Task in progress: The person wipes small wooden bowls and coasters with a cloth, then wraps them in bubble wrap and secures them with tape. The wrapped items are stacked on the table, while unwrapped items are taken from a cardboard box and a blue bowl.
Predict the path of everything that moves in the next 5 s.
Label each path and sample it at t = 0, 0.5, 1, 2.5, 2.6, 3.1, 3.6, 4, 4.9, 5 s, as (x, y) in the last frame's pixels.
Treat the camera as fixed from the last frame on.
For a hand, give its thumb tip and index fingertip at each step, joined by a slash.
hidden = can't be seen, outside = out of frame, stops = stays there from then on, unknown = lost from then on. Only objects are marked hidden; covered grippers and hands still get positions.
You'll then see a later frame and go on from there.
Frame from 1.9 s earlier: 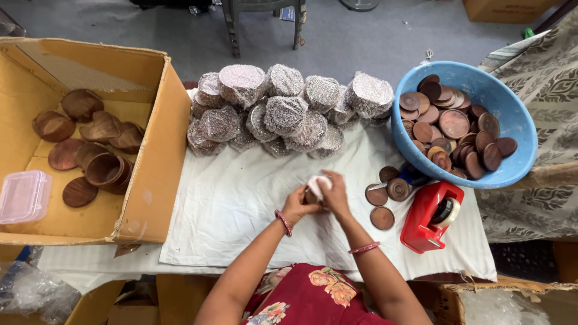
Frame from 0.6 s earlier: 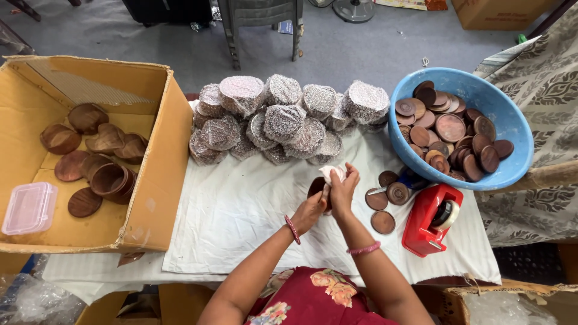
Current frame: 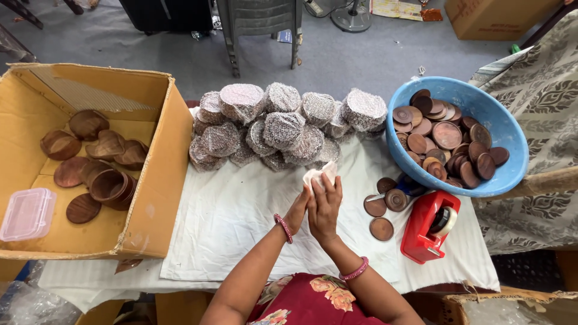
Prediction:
small wooden bowl: (312, 194) (323, 189) (306, 195) (294, 190) (294, 187) (297, 197) (302, 201) (304, 196) stops
white wiping cloth: (320, 176) (300, 188) (317, 180) (309, 168) (306, 177) (329, 189) (303, 202) (312, 195) (303, 197) (318, 184)
left hand: (303, 185)/(323, 181) (331, 202)/(325, 190) (289, 176)/(315, 175) (289, 173)/(305, 172) (288, 172)/(303, 170) (281, 179)/(293, 176) (291, 179)/(312, 181) (300, 184)/(305, 176) (299, 180)/(307, 174) (303, 185)/(305, 173)
right hand: (311, 198)/(315, 181) (336, 186)/(319, 185) (309, 206)/(308, 193) (288, 213)/(296, 183) (290, 207)/(300, 183) (332, 173)/(334, 166) (300, 220)/(305, 203) (314, 189)/(309, 195) (303, 199)/(304, 191) (322, 183)/(309, 184)

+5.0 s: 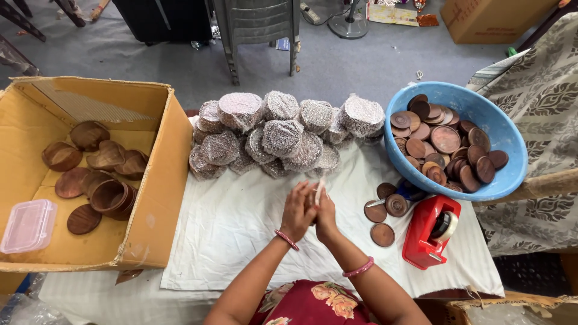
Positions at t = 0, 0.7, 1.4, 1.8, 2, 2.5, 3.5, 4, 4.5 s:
small wooden bowl: (307, 201) (308, 208) (310, 198) (307, 210) (314, 203) (310, 206) (314, 206) (312, 207) (306, 213)
white wiping cloth: (319, 191) (309, 211) (317, 202) (314, 202) (319, 191) (315, 205) (321, 193) (318, 206) (306, 223)
left hand: (304, 193)/(305, 181) (307, 190)/(314, 186) (310, 206)/(303, 179) (307, 198)/(309, 178) (321, 220)/(312, 178) (305, 194)/(308, 179) (318, 209)/(312, 176) (308, 195)/(304, 176) (304, 192)/(320, 197)
right hand: (322, 191)/(310, 192) (310, 212)/(309, 198) (316, 197)/(314, 190) (310, 204)/(311, 194) (317, 199)/(315, 193) (310, 210)/(312, 203) (317, 203)/(313, 194) (314, 208)/(314, 196) (314, 227)/(309, 224)

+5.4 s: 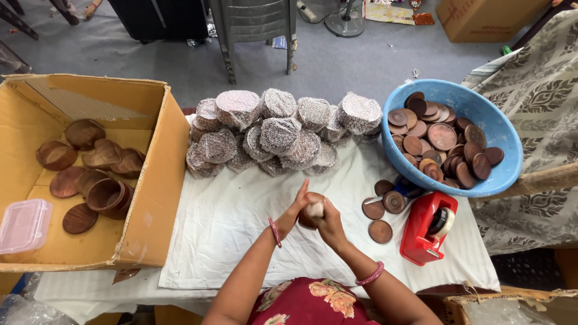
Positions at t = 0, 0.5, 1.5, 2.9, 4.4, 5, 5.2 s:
small wooden bowl: (311, 209) (301, 210) (295, 217) (303, 203) (308, 210) (307, 202) (301, 200)
white wiping cloth: (315, 209) (301, 217) (301, 222) (313, 189) (316, 193) (322, 194) (318, 201)
left hand: (308, 196)/(314, 187) (295, 187)/(314, 194) (293, 194)/(309, 194) (301, 194)/(299, 181) (306, 207)/(304, 193) (302, 207)/(305, 188) (302, 210)/(297, 186)
right hand: (310, 212)/(308, 203) (309, 223)/(303, 218) (303, 229)/(300, 225) (315, 201)/(311, 201) (316, 201)/(311, 187) (315, 200)/(315, 188) (317, 203)/(314, 196)

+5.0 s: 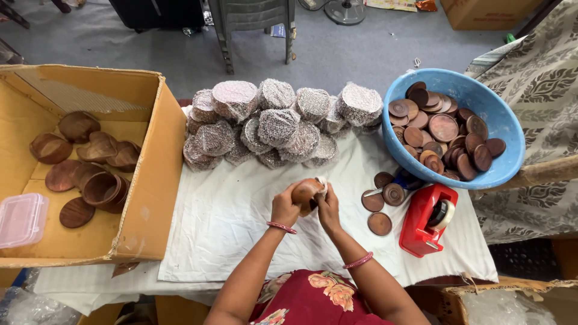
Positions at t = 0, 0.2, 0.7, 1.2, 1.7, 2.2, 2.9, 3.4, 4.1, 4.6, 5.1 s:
small wooden bowl: (306, 195) (301, 193) (307, 191) (303, 188) (311, 187) (289, 197) (284, 199) (285, 207) (285, 197) (290, 198) (295, 202)
white wiping cloth: (322, 187) (317, 194) (320, 186) (313, 183) (316, 191) (289, 196) (287, 206) (286, 217) (288, 204) (285, 192) (302, 224)
handful of round wooden coasters: hidden hidden hidden hidden hidden hidden hidden (397, 119) (375, 184) (367, 192) (367, 192)
left hand: (301, 200)/(304, 181) (302, 203)/(297, 179) (310, 209)/(307, 181) (297, 181)/(302, 173) (303, 182)/(305, 177) (287, 195)/(287, 192) (277, 197)/(280, 196) (278, 193)/(282, 191) (279, 194)/(283, 196) (276, 182)/(292, 187) (288, 188)/(289, 187)
right hand: (315, 193)/(315, 181) (316, 196)/(314, 189) (322, 191)/(323, 177) (307, 197)/(305, 183) (299, 207)/(307, 191) (307, 206)/(303, 193) (412, 118)/(415, 115) (389, 120)/(398, 118) (376, 191)/(376, 174) (287, 217)/(286, 203) (295, 210)/(295, 215)

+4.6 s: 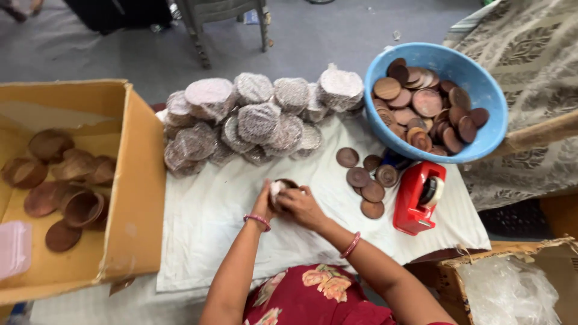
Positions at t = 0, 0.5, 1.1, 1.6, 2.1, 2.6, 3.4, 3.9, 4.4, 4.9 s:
small wooden bowl: (283, 194) (288, 198) (286, 201) (293, 204) (296, 210) (295, 208) (298, 206) (296, 207) stops
white wiping cloth: (277, 190) (298, 219) (286, 191) (306, 188) (294, 196) (294, 192) (303, 198) (301, 198) (294, 201) (293, 191)
left hand: (267, 179)/(284, 183) (279, 185)/(280, 183) (278, 186)/(283, 189) (289, 194)/(286, 192) (288, 202)/(286, 196) (286, 199)/(286, 190) (287, 200)/(288, 191) (289, 209)/(286, 196) (298, 214)/(287, 193) (293, 215)/(287, 202)
right hand: (281, 215)/(278, 201) (289, 206)/(289, 211) (289, 215)/(277, 199) (320, 179)/(317, 177) (296, 208)/(300, 193) (299, 204)/(298, 186) (305, 204)/(305, 188) (304, 205)/(304, 191) (302, 202)/(300, 191) (302, 199)/(298, 188)

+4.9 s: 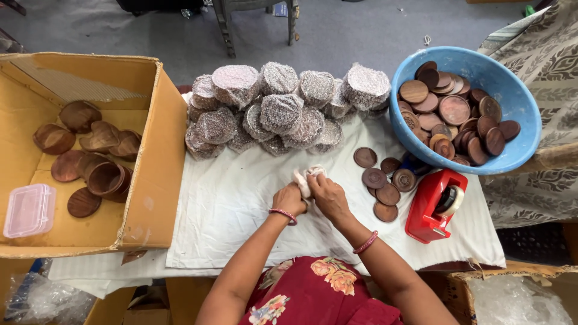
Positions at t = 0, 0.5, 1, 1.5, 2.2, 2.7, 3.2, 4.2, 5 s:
small wooden bowl: (306, 200) (311, 195) (313, 194) (308, 199) (298, 191) (296, 186) (293, 192) stops
white wiping cloth: (306, 180) (308, 181) (311, 176) (307, 181) (297, 188) (282, 201) (287, 193) (295, 178) (297, 185)
left hand: (304, 203)/(299, 190) (303, 194)/(303, 188) (305, 189)/(305, 185) (302, 192)/(303, 183) (291, 171)/(293, 172) (298, 187)/(294, 172) (287, 173)/(295, 175) stops
right hand: (314, 188)/(311, 177) (319, 190)/(315, 177) (318, 192)/(315, 176) (315, 190)/(310, 177) (300, 202)/(299, 194) (294, 199)/(293, 186) (288, 210)/(287, 197) (285, 202)/(288, 192) (288, 202)/(291, 185)

